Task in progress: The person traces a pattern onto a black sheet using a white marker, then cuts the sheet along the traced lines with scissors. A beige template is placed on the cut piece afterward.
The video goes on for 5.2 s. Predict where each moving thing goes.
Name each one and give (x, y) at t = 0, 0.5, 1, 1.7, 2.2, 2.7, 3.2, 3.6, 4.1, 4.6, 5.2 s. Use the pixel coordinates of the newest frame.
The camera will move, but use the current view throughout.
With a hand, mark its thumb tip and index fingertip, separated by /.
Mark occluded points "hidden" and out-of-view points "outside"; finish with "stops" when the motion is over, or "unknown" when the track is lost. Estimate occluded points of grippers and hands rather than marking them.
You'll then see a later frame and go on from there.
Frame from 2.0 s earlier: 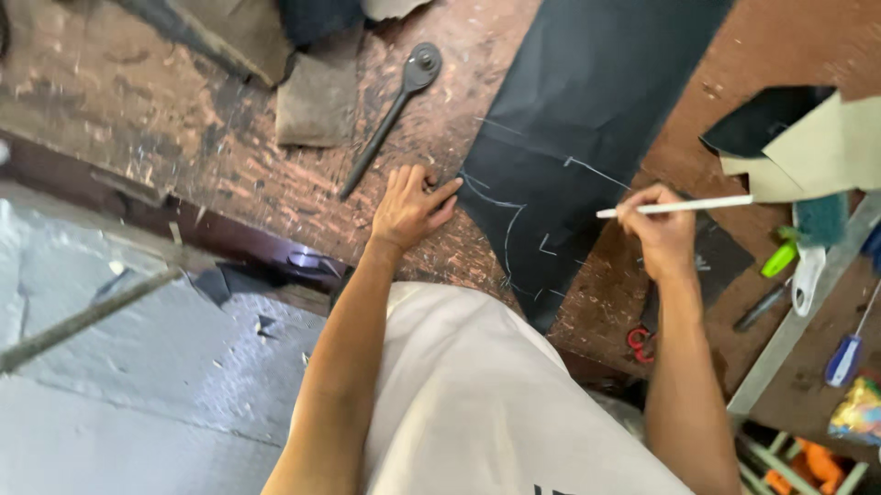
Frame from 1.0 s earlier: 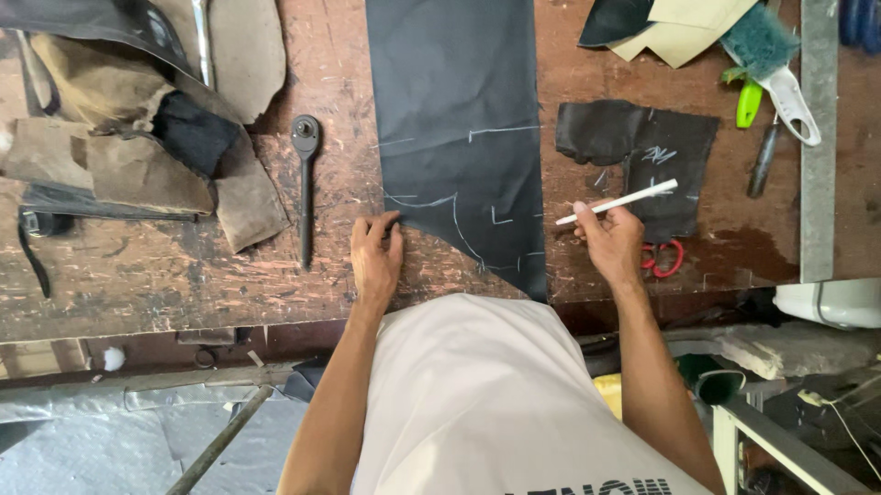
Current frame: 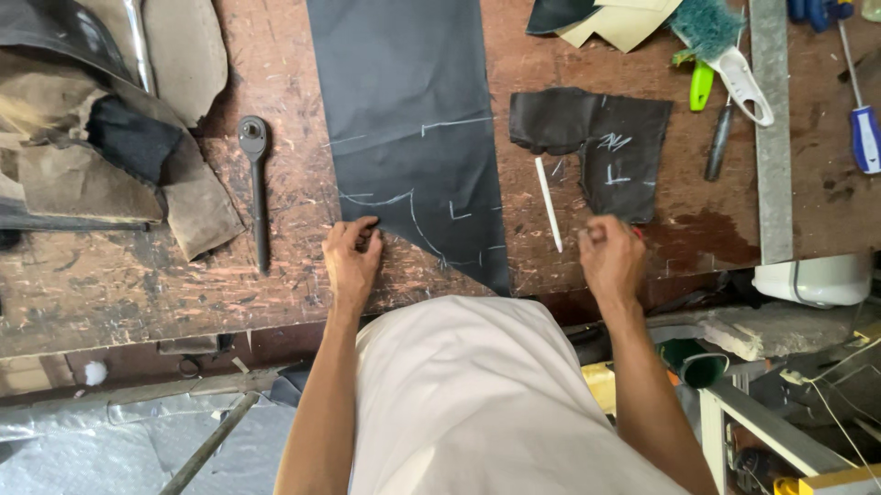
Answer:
white marker pencil: (548, 203) (544, 196) (576, 198) (545, 210) (542, 210) (642, 165) (665, 158) stops
red-handled scissors: (636, 232) (636, 232) (636, 232) (636, 232) (636, 232) (636, 232) (636, 232) (636, 232) (636, 232) (632, 187) (648, 192)
dark brown leather template: (602, 143) (602, 143) (602, 143) (602, 143) (602, 143) (602, 143) (602, 143) (602, 143) (618, 121) (468, 222) hidden
left hand: (377, 233)/(373, 220) (375, 230)/(371, 217) (484, 221)/(477, 205) (495, 225)/(487, 201) (496, 224)/(487, 199) (493, 219)/(487, 199) (531, 312)/(530, 308) (526, 316)/(532, 315) (547, 230)/(537, 224) (458, 232)/(425, 181) (286, 364)/(270, 362)
right hand: (582, 234)/(591, 225) (542, 233)/(557, 216) (528, 207)/(534, 202) (508, 212)/(516, 210) (508, 210)/(515, 209) (607, 196)/(610, 187) (689, 222)/(714, 210) (642, 193)/(656, 182) (652, 165)/(670, 155) (620, 234)/(632, 219) (628, 243)/(649, 234)

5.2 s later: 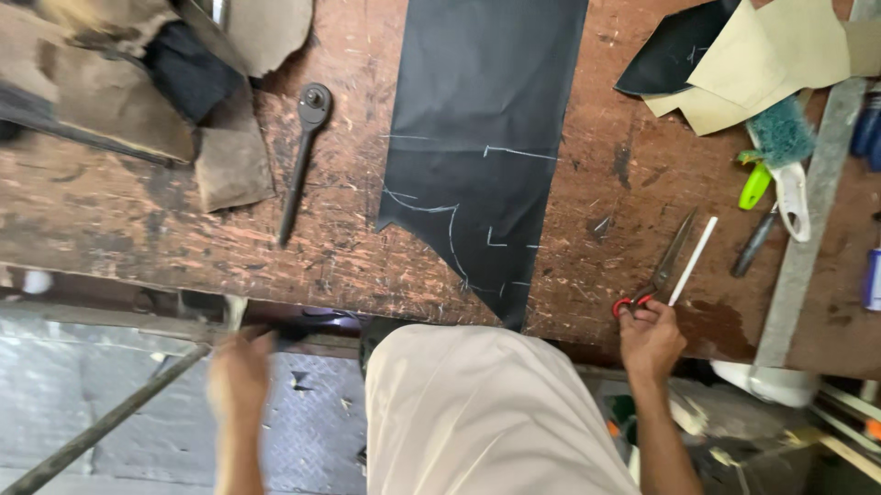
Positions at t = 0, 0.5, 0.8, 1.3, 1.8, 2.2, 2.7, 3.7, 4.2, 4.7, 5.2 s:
red-handled scissors: (659, 271) (650, 302) (623, 315) (614, 319) (585, 287) (581, 282) (583, 280) (569, 271) (565, 272) (560, 268) (559, 265)
long black sheet: (480, 131) (482, 123) (485, 122) (488, 134) (486, 153) (483, 152) (482, 151) (470, 143) stops
left hand: (269, 342)/(251, 335) (526, 304)/(512, 292) (530, 320)/(510, 306) (518, 306)/(514, 289) (527, 302)/(525, 288) (526, 299)/(525, 287) stops
right hand: (627, 311)/(648, 308) (630, 334)/(628, 335) (627, 371)/(622, 357) (654, 351)/(647, 341) (625, 309)/(616, 303) (623, 302)/(614, 296) (626, 298)/(619, 295) (612, 289)/(605, 285) (609, 289)/(601, 285) (602, 287)/(593, 282) (605, 282)/(597, 277)

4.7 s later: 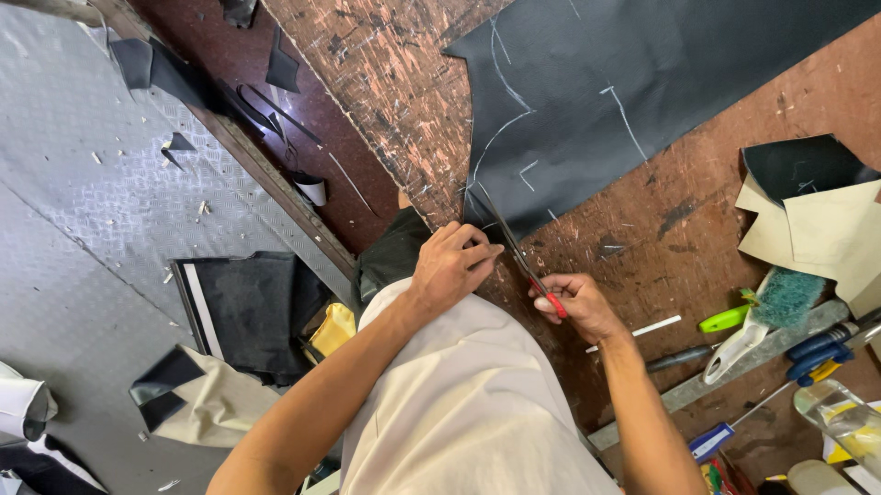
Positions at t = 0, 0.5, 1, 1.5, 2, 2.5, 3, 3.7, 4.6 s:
red-handled scissors: (524, 264) (526, 261) (563, 232) (561, 212) (561, 201) (561, 197) (562, 237) (511, 270) (501, 269)
long black sheet: (619, 76) (622, 74) (621, 84) (607, 94) (598, 95) (593, 92) (618, 89) stops
left hand: (492, 261)/(499, 249) (492, 262)/(500, 249) (494, 265)/(503, 250) (503, 269)/(509, 252) (504, 272)/(510, 251) (501, 272)/(510, 254) (442, 283)/(454, 272) (469, 231)/(456, 232) (466, 234)/(458, 241)
right hand: (538, 305)/(533, 296) (544, 304)/(539, 295) (600, 255)/(590, 251) (610, 223)/(614, 217) (609, 212)/(615, 200) (605, 201)/(609, 190) (608, 259)/(602, 255) (528, 311)/(522, 301) (516, 312)/(511, 305)

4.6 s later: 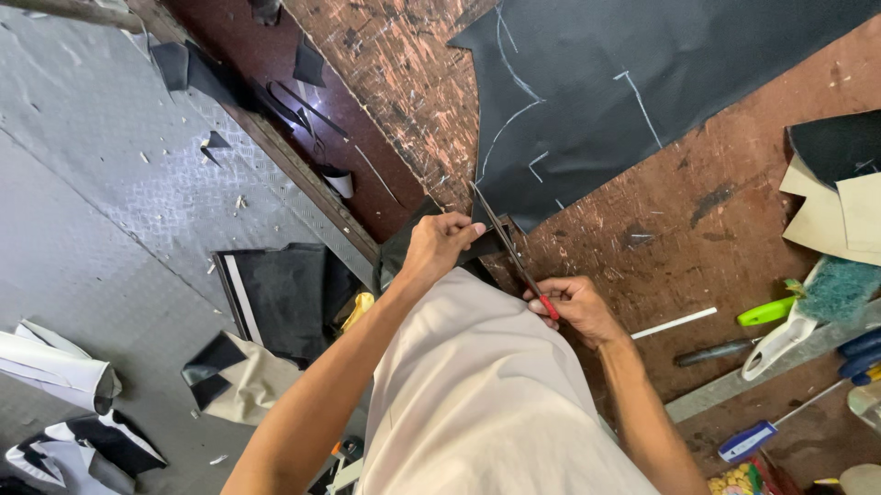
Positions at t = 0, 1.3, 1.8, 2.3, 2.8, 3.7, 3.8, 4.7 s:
red-handled scissors: (518, 261) (416, 287) (411, 255) (418, 250) (423, 251) (432, 267) (433, 264) (436, 245)
long black sheet: (633, 69) (577, 82) (581, 80) (582, 84) (580, 91) (577, 99) stops
left hand: (481, 227)/(473, 234) (444, 191)/(439, 195) (453, 193)/(444, 197) (452, 195)/(445, 199) (453, 198)/(446, 201) (453, 203)/(447, 206) (452, 204)/(447, 207) (446, 209)/(442, 208)
right hand: (532, 304)/(528, 297) (393, 327)/(394, 319) (381, 290)/(385, 275) (386, 280)/(388, 267) (394, 284)/(397, 271) (416, 303)/(414, 293) (416, 303)/(415, 292) (412, 280)/(411, 271)

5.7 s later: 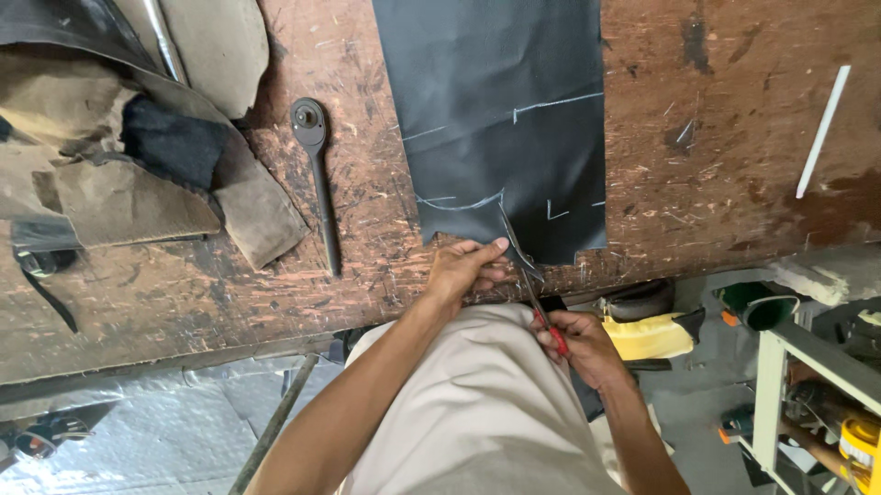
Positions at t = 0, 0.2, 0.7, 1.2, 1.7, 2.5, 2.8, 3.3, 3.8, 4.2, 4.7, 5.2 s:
red-handled scissors: (531, 290) (524, 284) (513, 274) (512, 264) (511, 256) (513, 255) (518, 253) (588, 220) (604, 154) (603, 138) (603, 140) (604, 156)
long black sheet: (498, 99) (497, 97) (495, 86) (495, 83) (495, 83) (497, 82) (499, 84) (510, 84) (510, 51) (504, 47) (505, 48) (497, 48)
left hand: (503, 242)/(500, 259) (501, 242)/(496, 259) (501, 248)/(494, 266) (499, 247)/(487, 266) (498, 251)/(483, 267) (499, 254)/(486, 269) (499, 252)/(487, 268) (524, 252)/(519, 269) (527, 238)/(534, 255) stops
right hand: (541, 337)/(535, 327) (529, 330)/(523, 320) (511, 323)/(505, 316) (505, 315)/(499, 307) (505, 309)/(499, 300) (506, 305)/(499, 298) (515, 306)/(508, 300) (637, 264)/(626, 257) (673, 144)/(661, 145) (675, 118)/(662, 118) (674, 123)/(667, 125) (673, 151)/(666, 150)

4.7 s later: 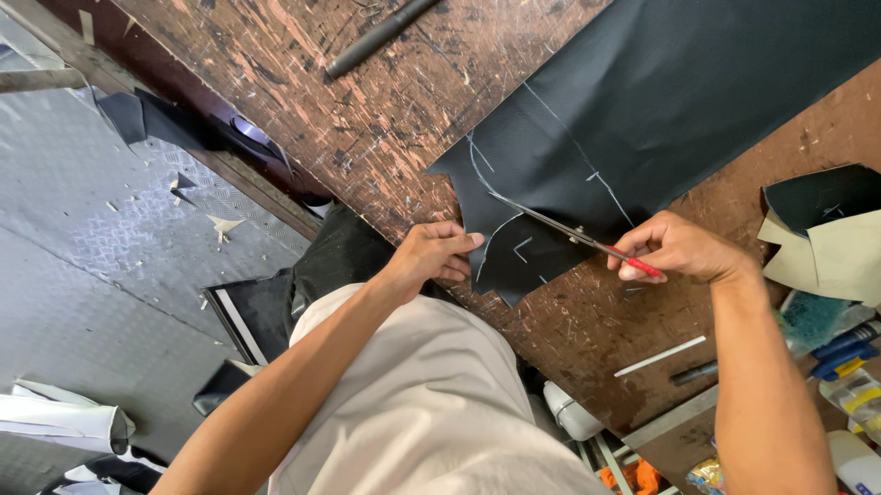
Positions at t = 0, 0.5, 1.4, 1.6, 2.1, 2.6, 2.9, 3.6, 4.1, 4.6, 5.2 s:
red-handled scissors: (578, 235) (563, 244) (531, 248) (523, 247) (504, 251) (475, 248) (461, 242) (439, 241) (549, 317) (590, 278) (628, 260)
long black sheet: (640, 117) (637, 109) (632, 111) (630, 111) (629, 115) (630, 115) (629, 116) (616, 130) stops
small pointed black offcut: hidden hidden hidden hidden hidden (456, 219) (449, 221) (347, 200) hidden hidden hidden
left hand: (477, 234)/(469, 251) (476, 235)/(462, 250) (470, 242)/(454, 252) (466, 240)/(450, 250) (458, 244)/(442, 253) (448, 248)/(434, 257) (439, 253)/(428, 261) (315, 228)/(311, 238) (441, 236)/(464, 217) (511, 259)/(563, 226) (520, 256)/(571, 229)
right hand: (623, 275)/(614, 270) (601, 288)/(593, 281) (558, 293)/(551, 287) (548, 293)/(542, 288) (517, 296)/(512, 289) (479, 294)/(474, 284) (460, 287)/(456, 277) (422, 302)/(419, 290) (521, 355)/(521, 342) (592, 324)/(583, 312) (657, 310)/(646, 295)

